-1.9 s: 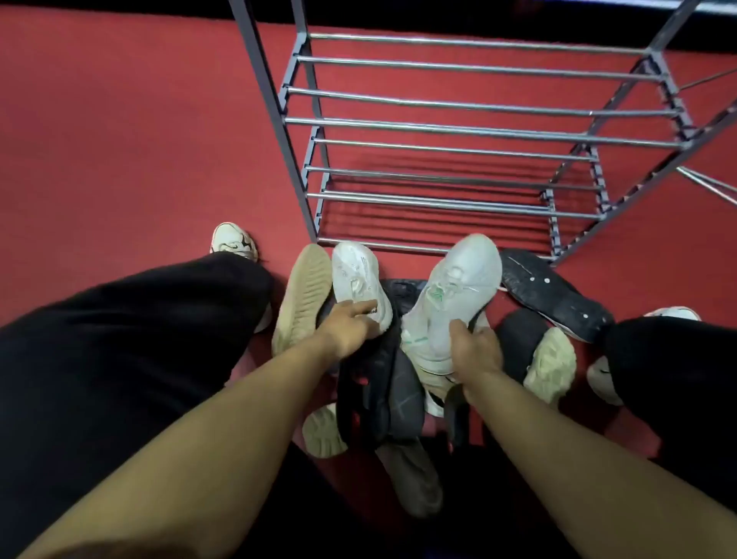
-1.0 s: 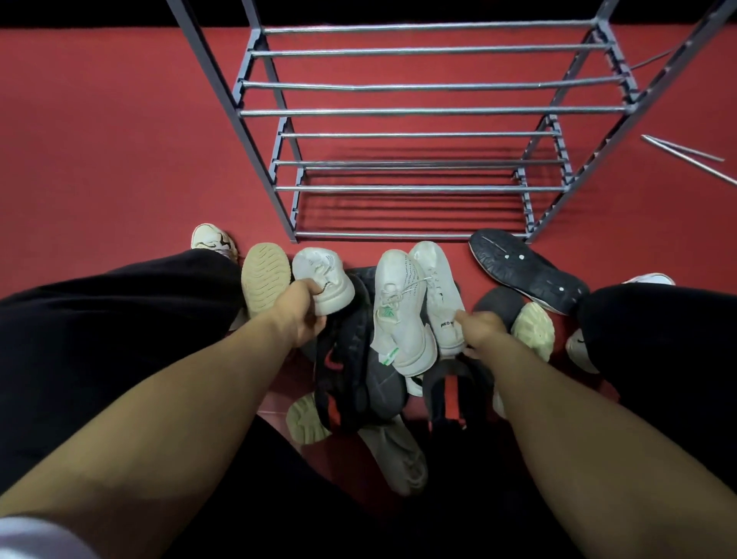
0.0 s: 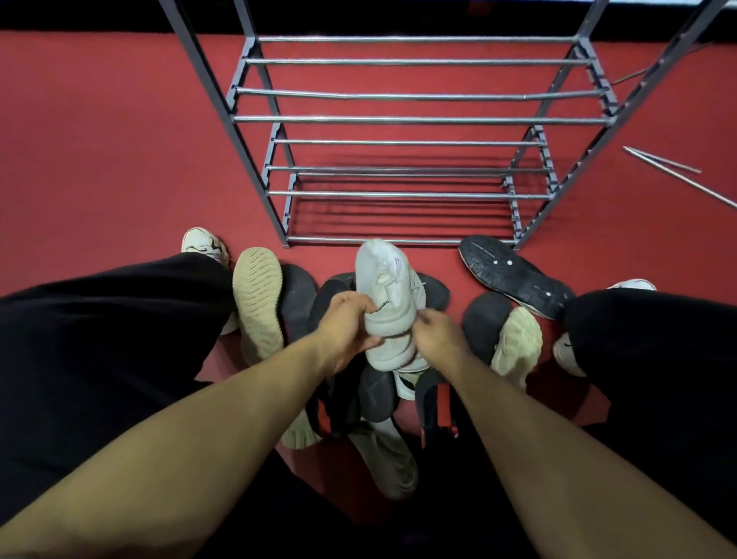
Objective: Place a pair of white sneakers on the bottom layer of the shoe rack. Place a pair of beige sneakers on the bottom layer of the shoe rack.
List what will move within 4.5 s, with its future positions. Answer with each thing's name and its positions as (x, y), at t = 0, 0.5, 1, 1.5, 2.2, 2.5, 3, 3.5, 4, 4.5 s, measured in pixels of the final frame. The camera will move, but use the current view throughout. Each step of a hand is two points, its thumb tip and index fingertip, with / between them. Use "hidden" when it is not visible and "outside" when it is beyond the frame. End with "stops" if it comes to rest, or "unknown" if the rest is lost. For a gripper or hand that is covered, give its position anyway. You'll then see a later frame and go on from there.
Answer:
white sneaker: (385, 286) (416, 291) (422, 254) (378, 207) (362, 199) stops
white sneaker: (397, 339) (381, 319) (345, 262) (319, 216) (323, 198) stops
white sneaker with green marks and black sole: (415, 357) (415, 357) (415, 357) (415, 357) (415, 357) (415, 357) (415, 357) (415, 357) (405, 299) (390, 280)
beige sneaker with lime stripe: (258, 302) (258, 302) (258, 302) (258, 302) (258, 302) (258, 302) (262, 295) (297, 293) (292, 300) (292, 231)
beige sneaker with lime stripe: (391, 348) (391, 348) (391, 348) (391, 348) (391, 348) (391, 348) (391, 348) (391, 348) (391, 348) (386, 319)
left hand: (380, 308)/(372, 300) (378, 341)/(372, 344) (336, 286)/(344, 291) (316, 239)/(315, 262) (309, 226)/(305, 233) (273, 261)/(271, 256) (275, 327)/(230, 332) (294, 300)/(292, 316) (292, 316)/(287, 323) (274, 239)/(270, 243)
right hand: (411, 314)/(408, 325) (440, 316)/(431, 320) (436, 285)/(429, 280) (386, 231)/(392, 216) (369, 231)/(376, 221) (378, 259)/(378, 256) (364, 336)/(356, 331) (397, 340)/(388, 310) (397, 347)/(398, 341) (400, 308)/(404, 301)

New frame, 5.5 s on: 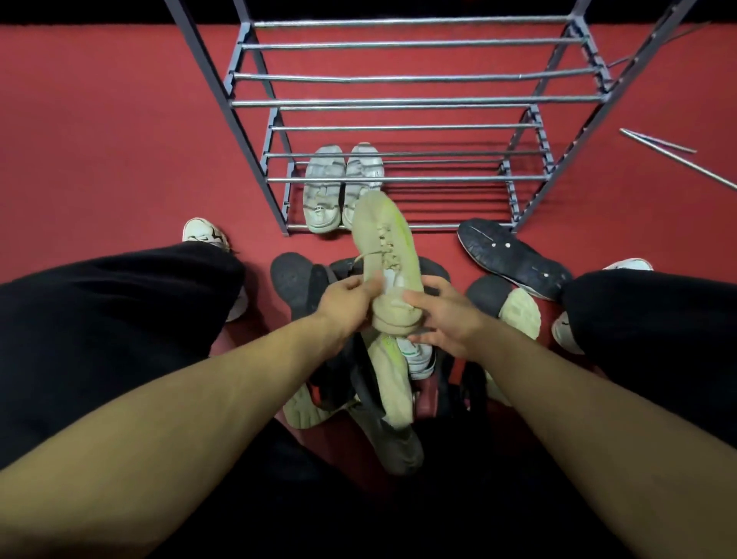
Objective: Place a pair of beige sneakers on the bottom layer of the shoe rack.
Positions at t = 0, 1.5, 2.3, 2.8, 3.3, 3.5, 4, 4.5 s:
beige sneaker with lime stripe: (387, 263) (421, 308) (451, 294) (473, 201) (460, 180) stops
beige sneaker with lime stripe: (390, 375) (375, 274) (395, 266) (429, 206) (423, 183) (424, 182) (429, 180) (428, 177)
black and green sneaker: (514, 258) (514, 258) (514, 258) (514, 258) (514, 258) (514, 258) (503, 280) (463, 302)
left hand: (380, 273)/(388, 284) (400, 302)/(393, 324) (385, 295)/(387, 295) (425, 228)/(414, 228) (421, 210)/(407, 206) (424, 208)/(403, 210) (420, 244)/(412, 231) (423, 226)/(424, 206)
right hand: (400, 290)/(405, 284) (439, 333)/(442, 315) (479, 313)/(466, 302) (489, 223)/(477, 214) (480, 197)/(482, 199) (487, 208)/(501, 218) (487, 279)/(483, 265) (463, 223)/(468, 218)

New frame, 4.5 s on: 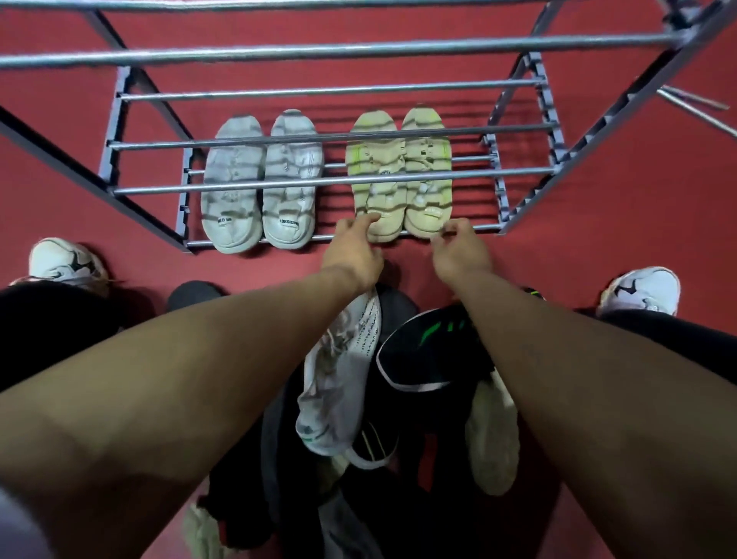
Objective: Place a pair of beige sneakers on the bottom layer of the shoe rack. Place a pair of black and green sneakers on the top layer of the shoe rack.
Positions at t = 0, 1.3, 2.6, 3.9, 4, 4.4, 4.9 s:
black and green sneaker: (435, 348) (431, 347) (423, 378) (396, 346) (393, 340) (296, 294) (249, 272)
black and green sneaker: (373, 438) (373, 438) (378, 401) (191, 523) (141, 511) outside outside
left hand: (376, 248)/(377, 214) (327, 314)/(326, 286) (402, 414)/(406, 420) (95, 533)/outside (34, 535)/outside outside outside
right hand: (433, 236)/(441, 226) (458, 338)/(449, 319) (435, 398)/(422, 400) (413, 349)/(408, 368) (414, 356)/(409, 373) (332, 412)/(297, 337) (291, 412)/(243, 300)

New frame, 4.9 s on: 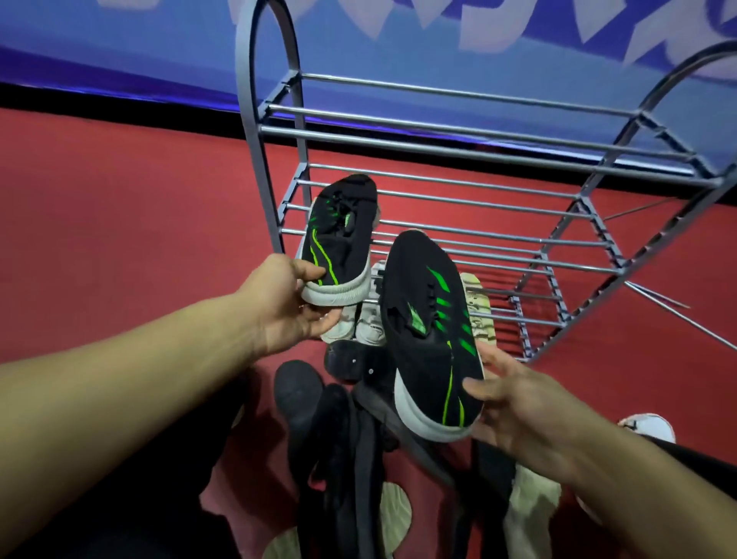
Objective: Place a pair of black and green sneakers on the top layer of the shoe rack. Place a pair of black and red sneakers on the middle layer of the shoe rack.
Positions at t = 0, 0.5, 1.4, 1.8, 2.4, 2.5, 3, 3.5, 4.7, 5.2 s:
black and green sneaker: (430, 335) (387, 189) (384, 203) stops
black and green sneaker: (340, 240) (331, 190) (326, 195) stops
black sneaker with gray lettering and orange logo: (365, 473) (365, 473) (365, 473) (365, 473) (369, 455) (367, 460) (341, 469) (416, 434) (421, 441) (391, 452)
black sneaker with gray lettering and orange logo: (409, 438) (409, 438) (409, 438) (393, 419) (402, 432) (407, 434) (410, 466) (444, 525) (503, 467) (458, 471)
left hand: (324, 280)/(324, 277) (321, 213)/(324, 209) (338, 285)/(334, 271) (362, 449)/(339, 436) (357, 453)/(352, 465) (356, 459)/(348, 467) (327, 467)/(333, 478) (399, 448)/(403, 436) (388, 439)/(402, 434) (401, 459)/(383, 457)
right hand: (457, 389)/(446, 340) (400, 211)/(396, 199) (410, 365)/(406, 359) (432, 477)/(432, 456) (429, 473)/(443, 463) (431, 481)/(449, 472) (419, 474)/(426, 502) (460, 395)/(444, 398) (523, 451)/(533, 464) (477, 493)/(476, 480)

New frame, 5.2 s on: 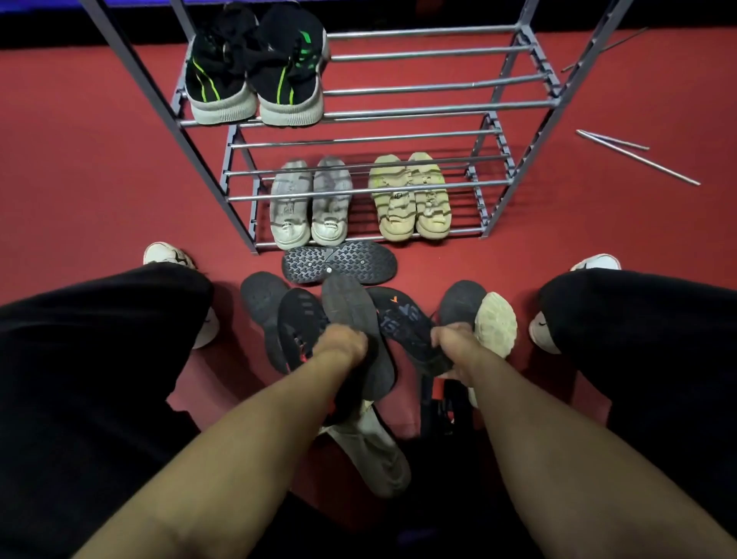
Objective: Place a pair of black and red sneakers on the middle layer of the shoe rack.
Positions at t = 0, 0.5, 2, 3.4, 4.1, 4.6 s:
black sneaker with gray lettering and orange logo: (358, 332) (372, 336) (336, 273) (272, 172) (269, 162) (269, 162)
black sneaker with gray lettering and orange logo: (411, 330) (428, 313) (411, 262) (315, 171) (318, 156) (318, 156)
left hand: (361, 332)/(348, 335) (384, 345)/(369, 350) (331, 297)/(348, 300) (252, 159)/(248, 162) (280, 227)/(287, 214) (355, 338)/(361, 338)
right hand: (432, 345)/(432, 336) (452, 337)/(441, 328) (438, 320)/(415, 302) (321, 180)/(326, 180) (366, 257)/(368, 253) (432, 354)/(440, 350)

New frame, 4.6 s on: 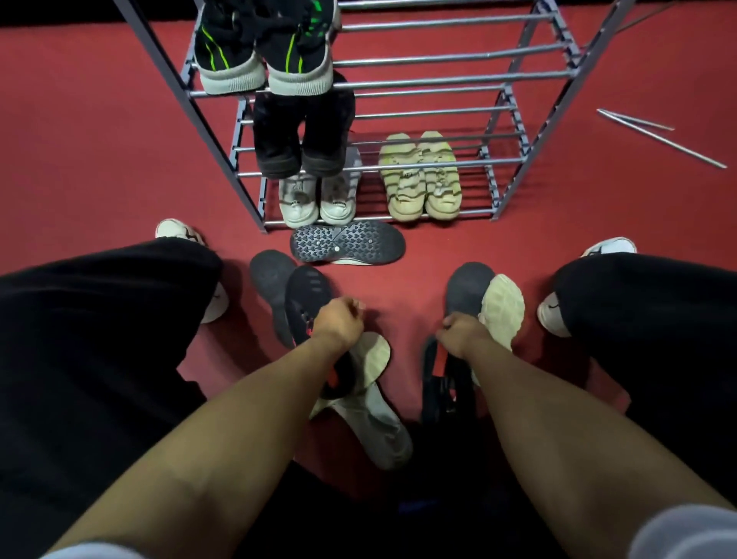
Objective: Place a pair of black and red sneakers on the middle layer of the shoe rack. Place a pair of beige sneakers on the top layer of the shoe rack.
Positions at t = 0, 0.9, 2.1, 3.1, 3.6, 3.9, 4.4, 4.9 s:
black and red sneaker: (316, 326) (311, 316) (355, 236) (407, 114) stops
black and red sneaker: (447, 383) (424, 273) (417, 236) (455, 111) stops
cream sneaker with ridged sole: (501, 317) (501, 317) (501, 317) (501, 317) (501, 317) (501, 317) (497, 323) (488, 303)
left hand: (360, 314)/(366, 314) (347, 314)/(337, 299) (335, 281)/(329, 257) (397, 131)/(380, 135) (388, 241)/(392, 230) (375, 338)/(376, 324) (349, 368)/(336, 345) (361, 365)/(351, 342)
right hand: (436, 333)/(445, 330) (466, 261)/(471, 262) (417, 302)/(413, 276) (476, 139)/(472, 149) (450, 261)/(461, 255) (442, 335)/(458, 305) (484, 336)/(516, 338) (459, 315)/(503, 327)

